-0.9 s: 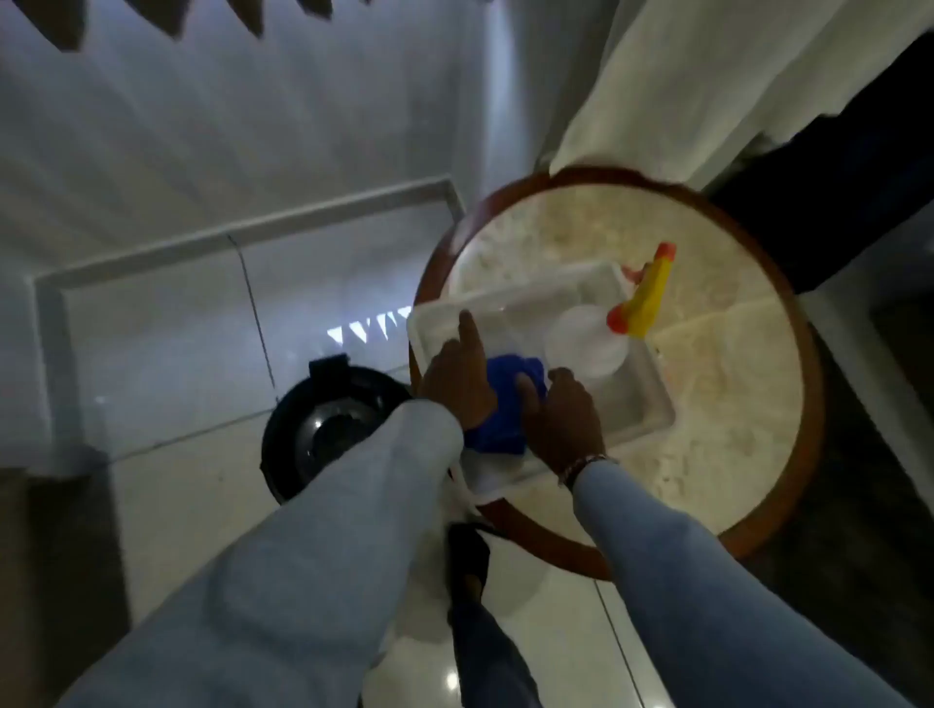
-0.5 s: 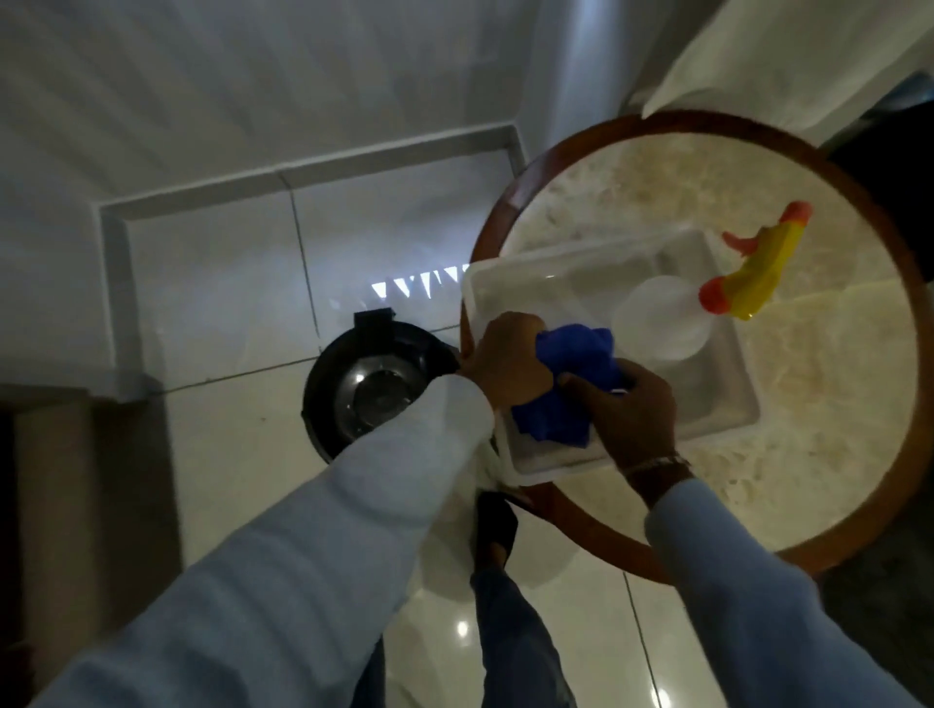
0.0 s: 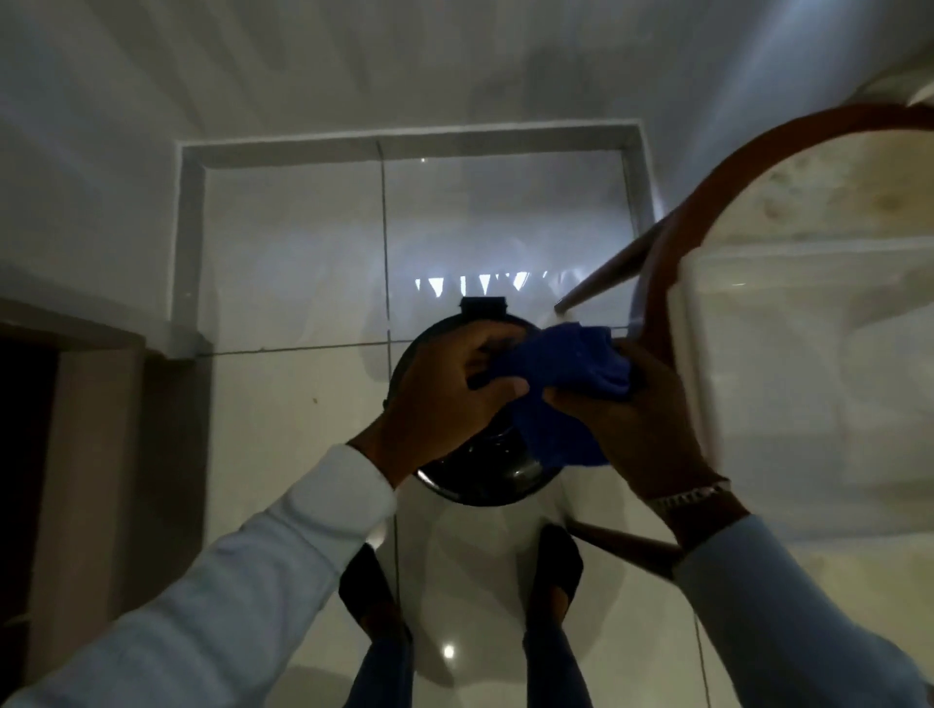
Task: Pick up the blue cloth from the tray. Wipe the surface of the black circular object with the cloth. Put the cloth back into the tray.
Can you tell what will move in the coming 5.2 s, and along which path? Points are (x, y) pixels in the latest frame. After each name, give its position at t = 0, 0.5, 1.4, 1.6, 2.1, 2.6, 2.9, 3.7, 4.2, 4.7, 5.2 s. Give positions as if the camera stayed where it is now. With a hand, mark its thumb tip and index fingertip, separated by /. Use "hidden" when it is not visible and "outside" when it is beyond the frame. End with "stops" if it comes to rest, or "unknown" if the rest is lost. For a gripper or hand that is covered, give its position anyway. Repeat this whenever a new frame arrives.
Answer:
blue cloth: (562, 382) (493, 396) (506, 398) (493, 404) (505, 412) (485, 387) (473, 397) (470, 420) (474, 445) (536, 460) (456, 495)
left hand: (521, 380)/(518, 332) (451, 412)/(435, 350) (451, 411)/(437, 349) (453, 413)/(438, 349) (453, 416)/(439, 349) (453, 419)/(440, 350) (438, 437)/(438, 349) (442, 431)/(442, 348) (446, 430)/(445, 347) (449, 432)/(450, 347) (466, 422)/(443, 380)
right hand: (550, 391)/(569, 360) (493, 428)/(496, 397) (492, 403)/(514, 361) (474, 418)/(488, 371) (489, 423)/(505, 378) (473, 394)/(478, 352) (467, 408)/(458, 366) (449, 429)/(458, 395) (448, 467)/(451, 426) (529, 459)/(568, 435) (467, 470)/(503, 462)

